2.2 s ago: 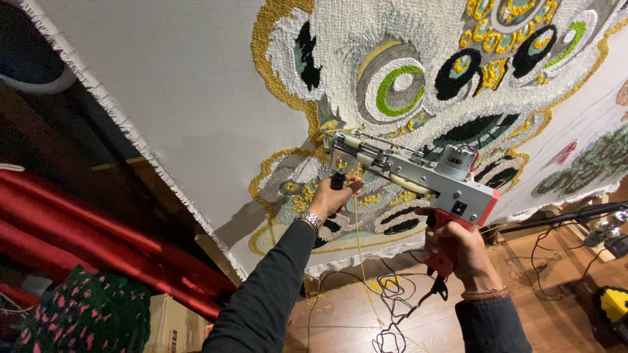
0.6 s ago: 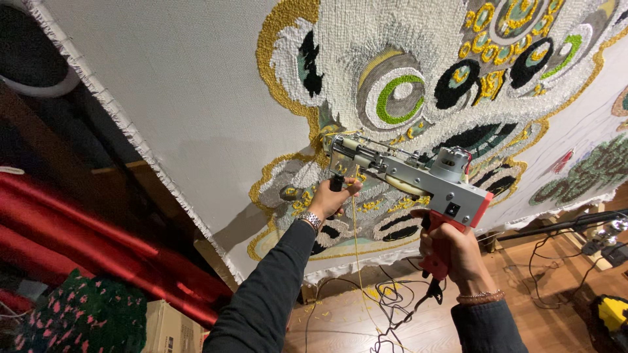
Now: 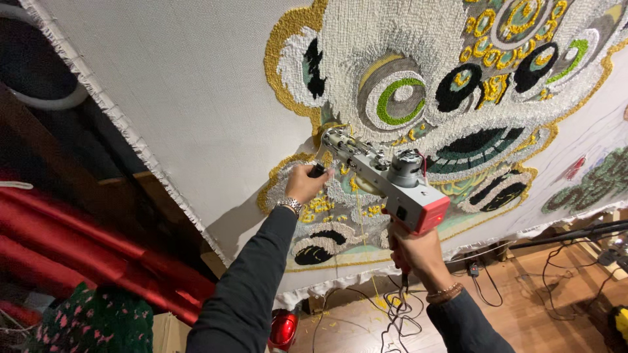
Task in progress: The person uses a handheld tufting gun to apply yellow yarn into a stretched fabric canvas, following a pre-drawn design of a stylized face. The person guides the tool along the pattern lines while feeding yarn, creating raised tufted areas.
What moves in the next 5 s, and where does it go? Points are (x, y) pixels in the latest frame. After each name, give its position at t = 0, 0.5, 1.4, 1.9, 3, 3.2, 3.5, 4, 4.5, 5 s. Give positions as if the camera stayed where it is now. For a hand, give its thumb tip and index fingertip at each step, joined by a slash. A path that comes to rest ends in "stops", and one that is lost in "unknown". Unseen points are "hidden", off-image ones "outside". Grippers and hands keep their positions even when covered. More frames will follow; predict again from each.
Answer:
silver and red tufting gun: (391, 184) (392, 184) (396, 182) (400, 183) (399, 185) (410, 186) (431, 199) (445, 207) (434, 198) (430, 193)
left hand: (334, 173)/(322, 186) (331, 168)/(320, 184) (332, 167)/(321, 180) (333, 165)/(321, 178) (332, 167)/(323, 177) (346, 181)/(341, 180) (373, 192)/(371, 178) (383, 201)/(381, 204) (377, 196)/(374, 200) (372, 197)/(372, 202)
right hand: (393, 227)/(394, 221) (389, 221)/(384, 218) (391, 223)/(384, 219) (393, 222)/(385, 218) (399, 218)/(390, 215) (419, 224)/(402, 216) (451, 249)/(425, 239) (462, 258)/(436, 245) (451, 247)/(426, 236) (445, 241)/(422, 232)

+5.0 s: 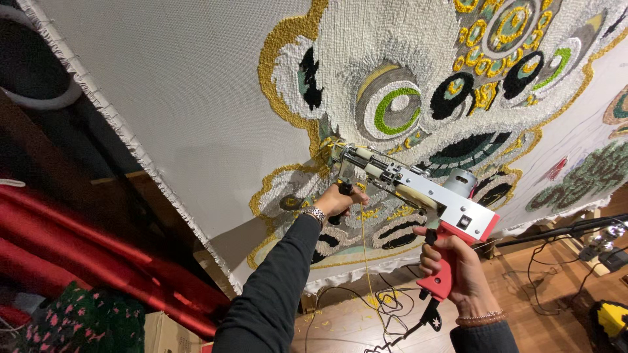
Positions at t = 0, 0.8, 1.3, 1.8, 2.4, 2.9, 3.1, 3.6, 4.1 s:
silver and red tufting gun: (424, 193) (408, 183) (389, 178) (387, 180) (385, 183) (389, 183) (395, 184) (423, 188) (448, 191)
left hand: (367, 197)/(366, 201) (356, 182)/(356, 183) (335, 167)/(324, 179) (335, 166)/(330, 180) (339, 165)/(334, 175) (341, 166)/(334, 173) (344, 168)/(338, 171) (369, 181)/(372, 185) (374, 193)/(377, 197)
right hand: (439, 240)/(416, 231) (411, 228)/(395, 217) (391, 218)/(391, 217) (396, 222)/(397, 206) (410, 223)/(415, 210) (429, 215)/(422, 182) (435, 209)/(426, 174) (462, 223)/(459, 190) (471, 236)/(465, 215)

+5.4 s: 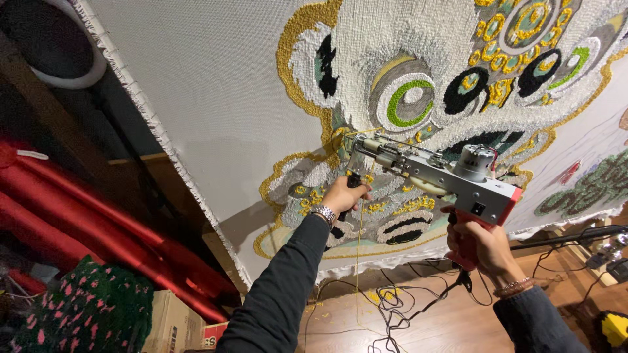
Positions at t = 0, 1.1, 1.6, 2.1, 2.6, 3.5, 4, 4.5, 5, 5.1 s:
silver and red tufting gun: (442, 182) (417, 172) (406, 168) (404, 166) (398, 165) (409, 167) (411, 167) (414, 172) (456, 187) (459, 190)
left hand: (366, 187)/(369, 190) (354, 169)/(343, 177) (348, 154)/(341, 166) (351, 152)/(343, 165) (354, 151)/(346, 161) (359, 150)/(343, 156) (360, 150)/(349, 162) (364, 157)/(361, 169) (388, 177)/(387, 178) (387, 180)/(387, 181)
right hand: (459, 226)/(444, 213) (422, 214)/(419, 210) (406, 202)/(404, 200) (410, 205)/(413, 195) (419, 201)/(427, 192) (453, 180)/(441, 149) (465, 163)/(443, 144) (461, 185)/(440, 145) (482, 231)/(487, 209) (475, 236)/(474, 220)

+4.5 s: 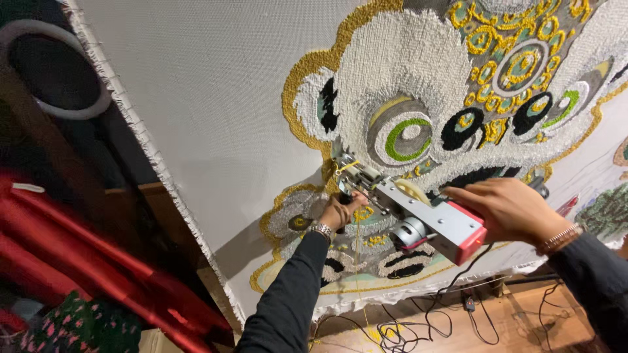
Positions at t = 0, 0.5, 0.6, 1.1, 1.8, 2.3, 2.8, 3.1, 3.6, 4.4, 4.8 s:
silver and red tufting gun: (414, 210) (457, 227) (460, 230) (441, 235) (435, 228) (429, 225) (431, 224) (445, 240) (461, 258) (457, 263) (455, 271)
left hand: (364, 192)/(361, 203) (389, 214)/(388, 215) (387, 217)/(387, 218) (366, 229)/(371, 229) (361, 225)/(359, 228) (358, 223)/(358, 227) (364, 221)/(361, 226) (376, 230)/(370, 238) (346, 173)/(338, 171) (351, 186)/(347, 175) (329, 180)/(343, 156)
right hand: (463, 226)/(440, 186) (486, 274)/(490, 250) (478, 279)/(477, 261) (459, 290)/(445, 274) (452, 283)/(436, 267) (444, 276)/(430, 262) (448, 275)/(435, 263) (464, 297)/(446, 280) (469, 322)/(459, 307) (465, 325)/(460, 326) (463, 335)/(446, 314)

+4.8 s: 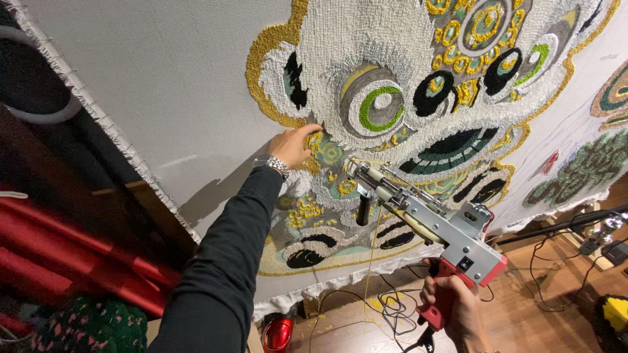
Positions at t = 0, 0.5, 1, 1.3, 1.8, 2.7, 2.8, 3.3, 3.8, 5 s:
silver and red tufting gun: (432, 223) (422, 217) (405, 226) (413, 207) (408, 198) (418, 203) (418, 202) (413, 201) (408, 198) (388, 182)
left hand: (309, 153)/(319, 129) (324, 171)/(316, 146) (355, 214)/(349, 214) (356, 198)/(354, 198) (357, 196)/(356, 196) (367, 200)/(366, 200) (368, 200)/(366, 200) (362, 205)/(359, 208) (357, 205)/(355, 210) (339, 182)/(335, 190)
right hand: (441, 278)/(426, 263) (431, 275)/(415, 259) (422, 276)/(404, 262) (428, 257)/(410, 243) (423, 244)/(406, 232) (436, 254)/(419, 240) (436, 254)/(419, 240) (430, 250)/(413, 237) (425, 245)/(408, 234) (394, 217)/(391, 208)

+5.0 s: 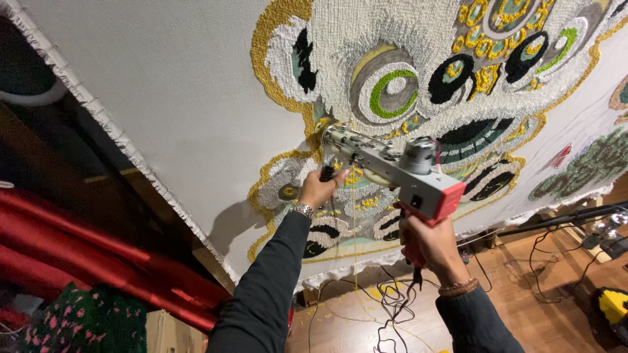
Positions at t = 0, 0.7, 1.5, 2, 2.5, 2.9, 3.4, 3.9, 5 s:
silver and red tufting gun: (398, 177) (394, 177) (393, 176) (397, 181) (440, 195) (433, 193) (424, 185) (425, 185) (406, 181)
left hand: (345, 175)/(339, 183) (334, 168)/(326, 177) (324, 172)/(315, 172) (338, 179)/(333, 180) (376, 191)/(381, 194) (368, 193)/(371, 195) (362, 188)/(363, 192) (363, 190)/(365, 193) (350, 174)/(333, 190)
right hand: (406, 217)/(402, 206) (394, 218)/(389, 215) (390, 215)/(383, 214) (402, 222)/(386, 214) (463, 247)/(434, 236) (453, 243)/(428, 233) (440, 234)/(416, 225) (442, 231)/(418, 222) (411, 221)/(403, 217)

